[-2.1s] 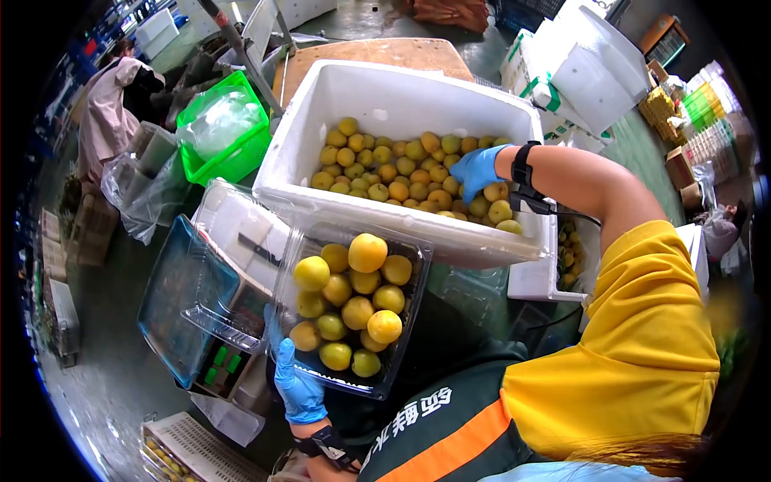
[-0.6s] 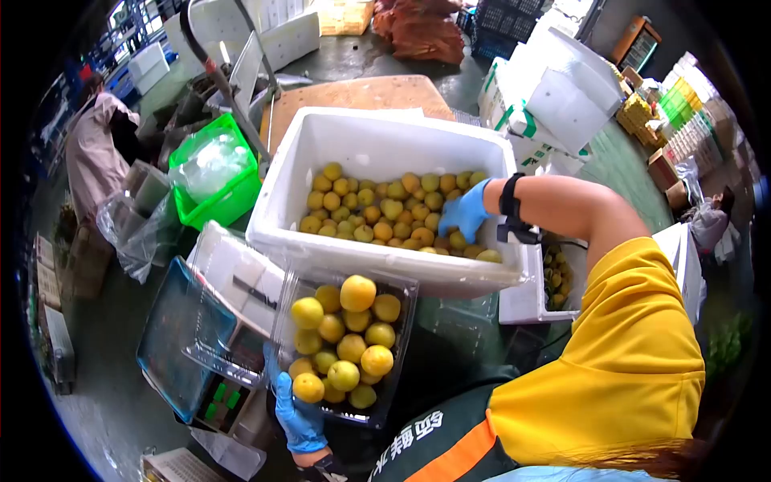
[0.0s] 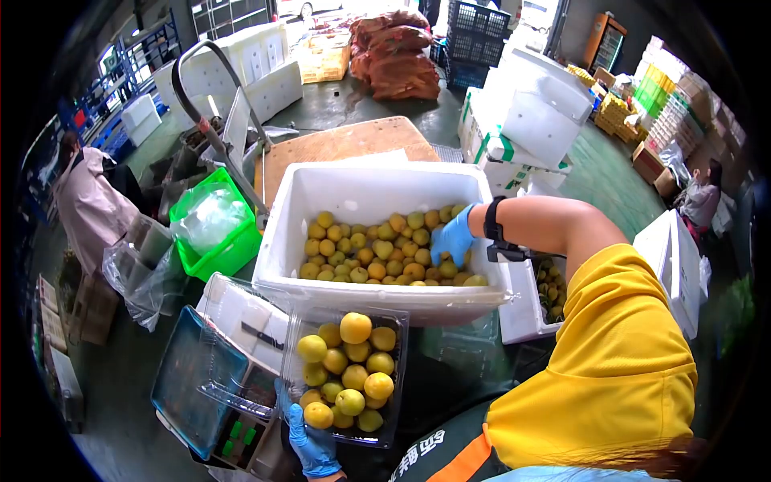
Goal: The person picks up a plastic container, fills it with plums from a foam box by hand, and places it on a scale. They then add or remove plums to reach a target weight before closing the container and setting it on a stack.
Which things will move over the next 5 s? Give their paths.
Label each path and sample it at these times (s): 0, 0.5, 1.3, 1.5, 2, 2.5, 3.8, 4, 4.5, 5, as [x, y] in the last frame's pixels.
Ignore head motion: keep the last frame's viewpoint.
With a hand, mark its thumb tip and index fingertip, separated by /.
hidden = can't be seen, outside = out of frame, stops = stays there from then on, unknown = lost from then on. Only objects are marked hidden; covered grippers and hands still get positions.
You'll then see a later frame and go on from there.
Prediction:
clear plastic clamshell container: [345, 371] [346, 374] [343, 381] [343, 382] [343, 382] [341, 383] [326, 426] [328, 433] [327, 444] [319, 446]
two yellow-green plums: [335, 408] [335, 409] [334, 407] [335, 408] [334, 408] [332, 408] [327, 463] [330, 471] [331, 480] outside
three yellow plums: hidden hidden [367, 330] [348, 354] [345, 359] [351, 348] [342, 404] [341, 411] [328, 425] [310, 427]
left hand: [290, 408]/[283, 382] [290, 409]/[284, 382] [294, 405]/[282, 381] [295, 405]/[284, 379] [290, 405]/[284, 378] [292, 403]/[289, 377] [290, 463]/[270, 437] [292, 471]/[274, 446] outside/[287, 458] [293, 481]/[295, 455]
right hand: [461, 266]/[440, 266] [439, 259]/[415, 248] [356, 328]/[333, 336] [344, 387]/[320, 353] [353, 384]/[312, 345] [340, 352]/[323, 331] [354, 417]/[324, 396] [357, 427]/[322, 407] [344, 441]/[300, 422] [322, 441]/[281, 424]

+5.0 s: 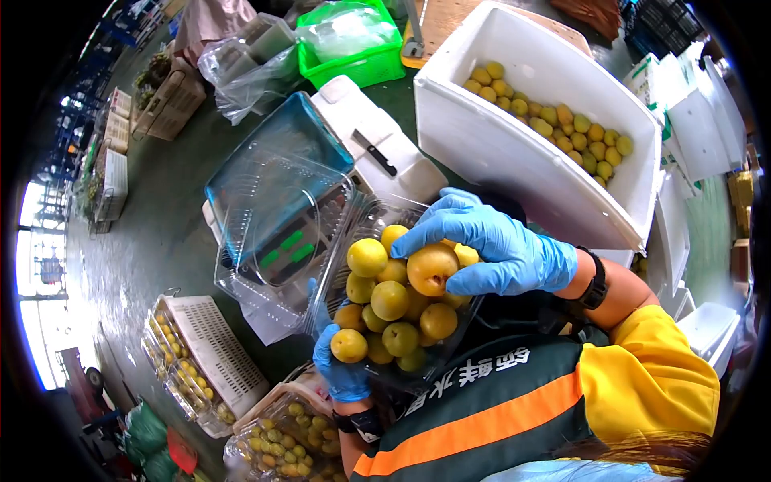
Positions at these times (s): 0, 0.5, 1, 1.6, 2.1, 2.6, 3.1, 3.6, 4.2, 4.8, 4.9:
clear plastic clamshell container: [393, 295] [281, 197] [263, 174] [264, 172] [264, 172] [264, 172] [264, 172] [264, 172] [272, 171] [269, 163] [268, 163]
two yellow-green plums: [375, 342] [260, 243] [247, 195] [246, 195] [246, 195] [246, 195] [246, 195] [246, 195] [246, 195] hidden hidden
three yellow plums: [431, 266] [287, 181] [267, 155] [264, 158] [264, 158] [264, 158] [264, 158] [264, 158] [264, 158] hidden hidden
orange-yellow plum: hidden hidden hidden hidden [547, 153] [409, 266] [364, 283] [270, 208] [272, 209] hidden hidden
left hand: [336, 326]/[354, 294] [232, 239]/[245, 219] [214, 196]/[226, 189] [208, 273]/[213, 262] [330, 267]/[336, 235] [391, 295]/[403, 224] [345, 302]/[331, 242] [265, 211]/[252, 189] [168, 199]/[189, 189] [253, 233]/[260, 225] [260, 235]/[271, 233]
right hand: [449, 292]/[404, 247] [519, 119]/[486, 70] [576, 198]/[562, 187] [582, 191]/[577, 186] [549, 178]/[536, 129] [452, 252]/[427, 178] [443, 219]/[424, 189] [440, 230]/[414, 209] [438, 228]/[414, 203] [316, 113]/[324, 126] [317, 119]/[323, 134]

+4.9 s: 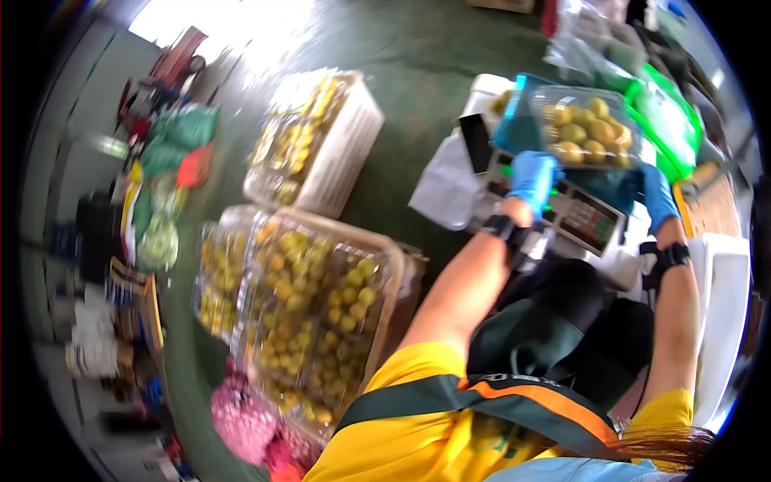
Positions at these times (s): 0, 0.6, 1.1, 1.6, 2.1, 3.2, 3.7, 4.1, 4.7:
clear plastic clamshell container: [584, 129] [439, 238] [335, 292] hidden hidden hidden hidden hidden hidden
clear plastic clamshell container: hidden hidden hidden [578, 417] hidden hidden [725, 182] [724, 177] [737, 200]
left hand: [554, 162]/[559, 171] [381, 290]/[410, 268] [311, 322]/[331, 314] [450, 239]/[443, 201] [583, 335]/[597, 312] unknown
right hand: [642, 161]/[634, 171] [504, 313]/[502, 292] [624, 379]/[629, 328] [578, 446]/[580, 443] [565, 389]/[565, 383] [693, 421]/[700, 411] [705, 291]/[711, 273] [696, 300]/[704, 281] [728, 327]/[729, 310]

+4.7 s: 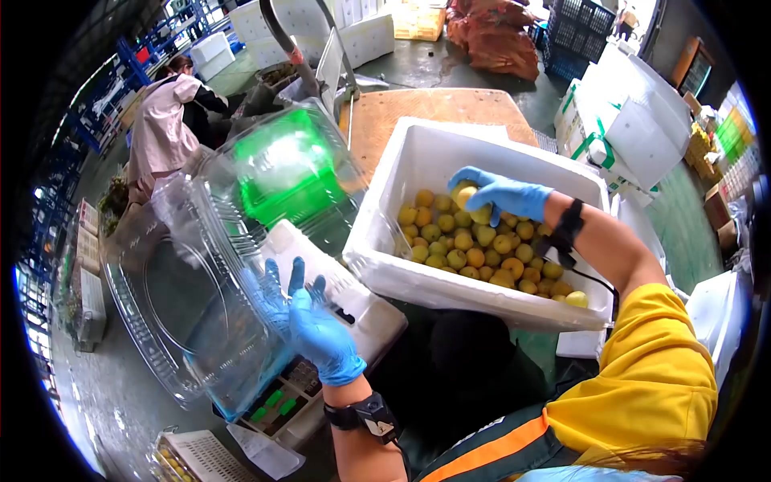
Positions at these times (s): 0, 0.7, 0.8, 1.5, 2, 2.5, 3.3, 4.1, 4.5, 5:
clear plastic clamshell container: [295, 199] [390, 221] [388, 216] [384, 215] [349, 210] [328, 212] stops
three yellow plums: [471, 201] [405, 242] [409, 254] [411, 250] [375, 240] [332, 257] [325, 263] stops
blemished yellow plum: hidden hidden hidden hidden hidden [411, 210] [502, 241] [520, 249] [533, 244] [512, 251]
left hand: [300, 292]/[251, 270] [366, 281]/[328, 249] [363, 278]/[328, 249] [377, 283]/[323, 243] [322, 284]/[289, 258] [302, 285]/[275, 261] [304, 289]/[282, 258] [301, 288]/[284, 259] [301, 286]/[283, 259] [299, 287]/[296, 260]
right hand: [466, 205]/[451, 189] [412, 235]/[386, 201] [408, 218]/[381, 183] [409, 277]/[361, 234] [434, 160]/[427, 150] [411, 221]/[409, 201] [505, 276]/[486, 223] [524, 274]/[486, 236] [543, 215]/[500, 248] [528, 271]/[472, 231]

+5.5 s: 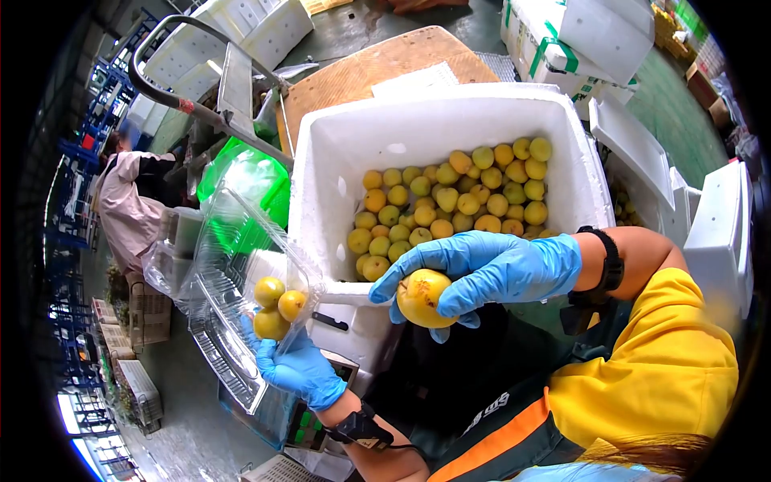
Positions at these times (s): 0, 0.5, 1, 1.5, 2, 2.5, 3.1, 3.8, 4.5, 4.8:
clear plastic clamshell container: [255, 265] [256, 265] [263, 271] [257, 272] [249, 274] [260, 266] [282, 264] [308, 269] [298, 261] [295, 263]
three yellow plums: [277, 307] [277, 307] [272, 307] [267, 306] [273, 311] [285, 304] [304, 309] [325, 309] [306, 312] [305, 311]
blemished yellow plum: [426, 298] [428, 298] [495, 216] hidden hidden hidden hidden hidden hidden hidden
three yellow-green plums: hidden hidden hidden hidden hidden hidden [408, 170] [301, 230] [300, 273] [304, 278]
left hand: [264, 340]/[252, 312] [261, 340]/[259, 309] [260, 341]/[257, 308] [261, 337]/[262, 312] [260, 347]/[251, 319] [270, 339]/[247, 311] [279, 341]/[251, 305] [292, 342]/[267, 297] [279, 343]/[254, 301] [280, 338]/[251, 293]
right hand: [443, 307]/[381, 286] [440, 318]/[384, 295] [507, 252]/[444, 210] [646, 198]/[648, 185] [408, 241]/[373, 235] [396, 266]/[372, 253] [398, 168]/[369, 152] [289, 247]/[250, 221] [369, 254]/[347, 235] [356, 279]/[332, 260]

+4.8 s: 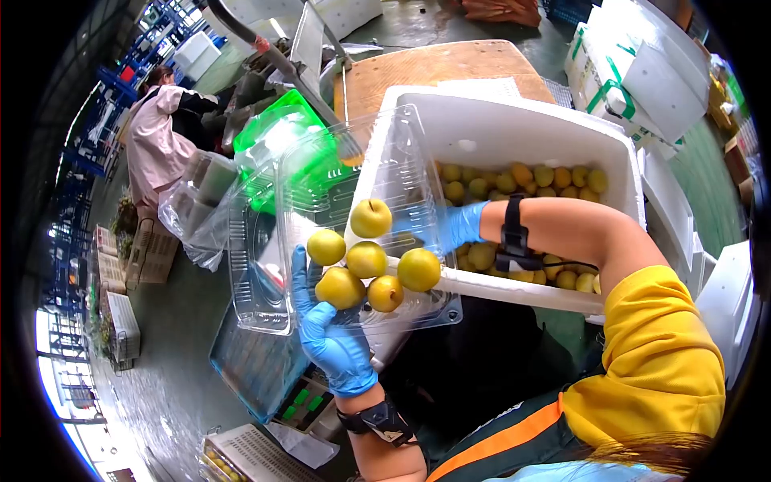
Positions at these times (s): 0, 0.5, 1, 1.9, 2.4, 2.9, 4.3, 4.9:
clear plastic clamshell container: [365, 227] [367, 228] [369, 227] [417, 257] [418, 245] [418, 246] [413, 256] [419, 252]
three yellow plums: [363, 281] [365, 283] [366, 285] [392, 302] stops
three yellow-green plums: [371, 245] [385, 251] [387, 255] [425, 282] [423, 271] [423, 279] stops
two yellow plums: hidden [452, 220] [543, 187] [454, 237] [401, 190] [416, 215] [400, 218] [415, 223]
three small yellow plums: hidden hidden hidden hidden hidden hidden [414, 231] [427, 213]
left hand: [331, 306]/[300, 249] [332, 312]/[302, 252] [333, 315]/[303, 252] [350, 318]/[338, 251] stops
right hand: [408, 262]/[383, 237] [442, 205]/[421, 202] [549, 139]/[492, 154] [451, 262]/[407, 223] [496, 199]/[471, 181] [500, 256]/[471, 239] [434, 232]/[380, 203] [452, 111]/[442, 98]

